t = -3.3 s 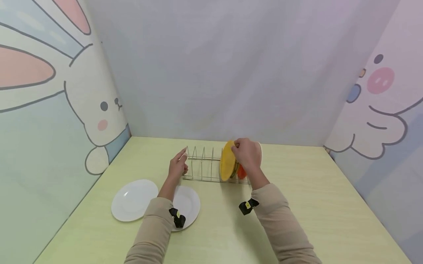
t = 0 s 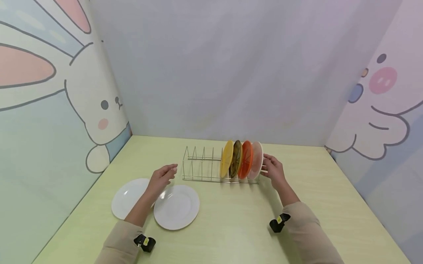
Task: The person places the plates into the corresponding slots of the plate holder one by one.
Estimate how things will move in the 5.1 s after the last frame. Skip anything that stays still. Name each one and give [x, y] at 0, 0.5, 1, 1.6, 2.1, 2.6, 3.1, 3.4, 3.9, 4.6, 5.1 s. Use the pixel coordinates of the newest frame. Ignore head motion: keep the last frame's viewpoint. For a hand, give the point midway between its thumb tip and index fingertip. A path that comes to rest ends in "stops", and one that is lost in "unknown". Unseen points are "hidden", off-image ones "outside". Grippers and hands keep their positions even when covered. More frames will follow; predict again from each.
white plate: [132, 197] [132, 197] [132, 197] [132, 197] [132, 197] [132, 197] [132, 197] [132, 197] [139, 197] [139, 189] [132, 177]
left hand: [175, 168] [171, 172] [169, 180] [163, 185] [153, 189] [135, 191] [126, 193] [132, 201] [142, 215] [137, 199] [124, 180]

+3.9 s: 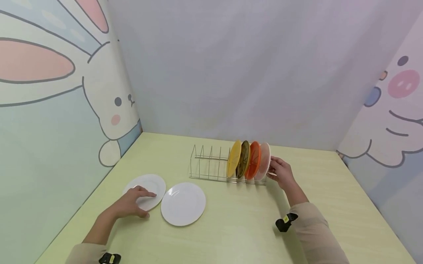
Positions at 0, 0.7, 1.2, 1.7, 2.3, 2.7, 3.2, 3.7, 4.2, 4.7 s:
white plate: [146, 191] [147, 183] [141, 172] [142, 169] [164, 160] [176, 153] [190, 147] [207, 142] [217, 140] [223, 138]
left hand: [149, 209] [145, 194] [133, 174] [131, 168] [154, 159] [167, 152] [183, 148] [200, 143] [211, 141] [219, 141]

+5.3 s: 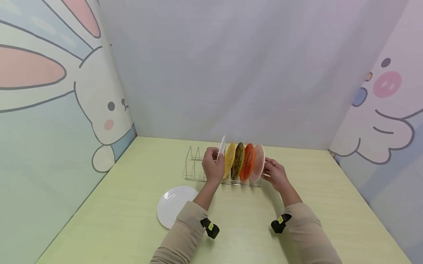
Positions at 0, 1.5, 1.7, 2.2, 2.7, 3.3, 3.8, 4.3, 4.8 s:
white plate: [221, 150] [221, 159] stops
white plate: [176, 205] [176, 205] [176, 205] [176, 205] [181, 204] [180, 201] [187, 187] [180, 174] [187, 169]
left hand: [220, 154] [217, 172] [211, 177] [200, 192] [201, 208] [197, 208] [187, 191] [175, 178] [182, 171]

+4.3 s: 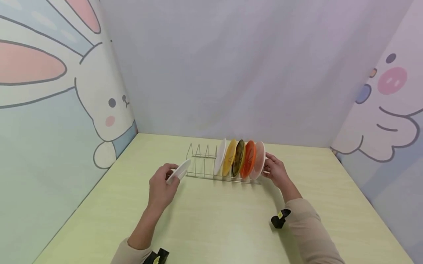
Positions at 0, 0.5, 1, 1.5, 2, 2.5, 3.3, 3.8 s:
white plate: [180, 172] [187, 166] [198, 153] [205, 145] [213, 146] [215, 154] [211, 157] [211, 157]
left hand: [175, 175] [183, 168] [193, 155] [201, 147] [212, 149] [215, 153] [204, 155] unknown

